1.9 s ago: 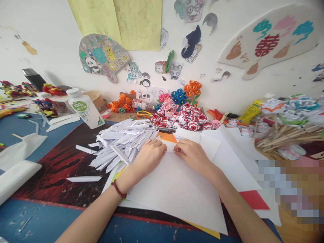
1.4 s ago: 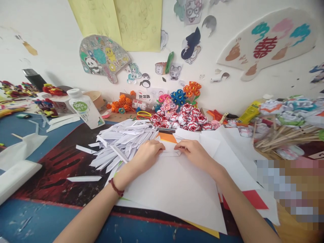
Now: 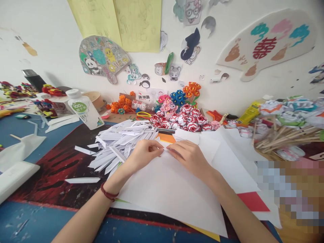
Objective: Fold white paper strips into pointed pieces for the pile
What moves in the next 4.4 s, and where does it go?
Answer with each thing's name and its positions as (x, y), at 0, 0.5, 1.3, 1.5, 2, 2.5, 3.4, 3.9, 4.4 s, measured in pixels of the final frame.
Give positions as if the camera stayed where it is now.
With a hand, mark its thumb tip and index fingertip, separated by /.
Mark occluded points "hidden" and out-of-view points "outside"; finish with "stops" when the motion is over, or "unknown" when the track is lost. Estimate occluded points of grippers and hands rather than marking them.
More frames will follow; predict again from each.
white paper strip: (167, 151) (170, 154) (172, 153) (171, 154) (172, 156) (172, 155) (173, 156) (175, 160) (176, 163)
left hand: (164, 150)/(164, 153) (166, 150)/(165, 154) (167, 148)/(166, 152) (167, 148)/(165, 152) (168, 149)/(167, 153) (167, 148)/(166, 152) (167, 148)/(166, 151) (170, 151)/(169, 154) (172, 155)/(170, 159)
right hand: (171, 152)/(168, 150) (173, 150)/(171, 154) (175, 148)/(172, 152) (172, 150)/(171, 153) (171, 151)/(169, 154) (172, 150)/(170, 152) (174, 148)/(170, 150) (172, 151)/(172, 155) (173, 157)/(173, 157)

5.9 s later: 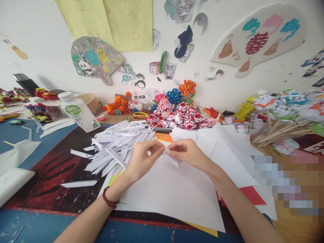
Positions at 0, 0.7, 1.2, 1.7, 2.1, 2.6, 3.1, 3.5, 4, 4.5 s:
white paper strip: (170, 157) (168, 155) (168, 155) (168, 154) (168, 156) (165, 149) (164, 148) (167, 148) stops
left hand: (164, 148)/(165, 152) (163, 149)/(163, 154) (164, 152)/(164, 155) (165, 154)/(165, 154) (164, 154)/(165, 156) (160, 152)/(162, 154) (159, 153)/(157, 156) (160, 155)/(157, 157) (159, 156)/(156, 157) (162, 151)/(162, 150)
right hand: (168, 152)/(167, 154) (171, 154)/(171, 158) (172, 153)/(171, 157) (173, 152)/(171, 155) (171, 155)/(173, 158) (173, 151)/(169, 153) (169, 151)/(168, 155) (176, 149)/(174, 154) (172, 154)/(173, 154) (175, 148)/(174, 152)

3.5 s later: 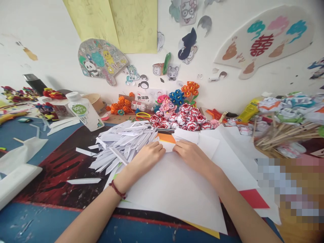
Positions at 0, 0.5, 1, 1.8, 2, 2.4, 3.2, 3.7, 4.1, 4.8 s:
left hand: (162, 155)/(159, 157) (161, 156)/(159, 157) (165, 151)/(165, 150) (164, 144)/(165, 137) (163, 143)/(163, 140) (163, 144)/(163, 146) (164, 152)/(161, 154) (163, 150)/(161, 152) (164, 153)/(161, 155) (164, 155)/(161, 156)
right hand: (179, 150)/(177, 155) (175, 154)/(175, 154) (177, 149)/(176, 152) (170, 147)/(170, 151) (171, 146)/(171, 151) (174, 145)/(175, 152) (175, 153)/(172, 152) (175, 149)/(173, 154) (173, 151)/(169, 153) (169, 154)/(169, 156)

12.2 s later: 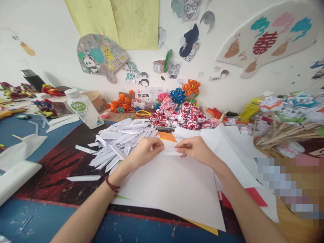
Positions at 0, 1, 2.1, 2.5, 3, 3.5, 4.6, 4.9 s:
white paper strip: (171, 151) (168, 152) (168, 142) (167, 142) (167, 141) (166, 138) (166, 141) (166, 148)
left hand: (163, 147)/(163, 150) (162, 156)/(160, 158) (164, 143)/(161, 143) (165, 142)/(163, 141) (163, 139)/(162, 141) (162, 138)/(160, 139) (163, 138)/(162, 148) (167, 147)/(167, 151)
right hand: (176, 150)/(175, 150) (177, 153)/(175, 158) (175, 144)/(175, 146) (175, 142)/(174, 145) (174, 143)/(174, 148) (178, 141)/(176, 143) (172, 147)/(172, 151) (170, 151)/(169, 155)

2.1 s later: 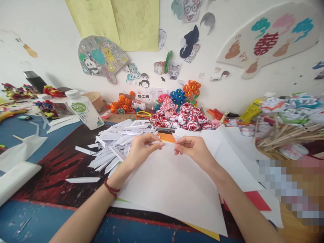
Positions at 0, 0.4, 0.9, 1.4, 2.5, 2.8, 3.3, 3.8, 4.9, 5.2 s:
white paper strip: (168, 143) (167, 143) (167, 142) (166, 139) (166, 142) (166, 149) (166, 149) hidden hidden hidden
white paper strip: (187, 133) (187, 133) (187, 133) (187, 133) (187, 133) (187, 133) (187, 133) (185, 134) (187, 134) (180, 134)
left hand: (164, 144)/(161, 144) (165, 143)/(163, 142) (163, 140)/(161, 142) (162, 139)/(160, 140) (163, 140)/(162, 149) (167, 148)/(167, 152) (165, 148)/(166, 154) (137, 127)/(136, 113) (150, 137)/(155, 134) (163, 143)/(167, 138)
right hand: (175, 145)/(176, 147) (175, 143)/(174, 146) (174, 144)/(174, 149) (178, 142)/(176, 145) (172, 148)/(172, 153) (169, 152)/(169, 156) (174, 150)/(173, 154) (190, 139)/(189, 136) (196, 134)/(197, 138) (187, 135)/(182, 137)

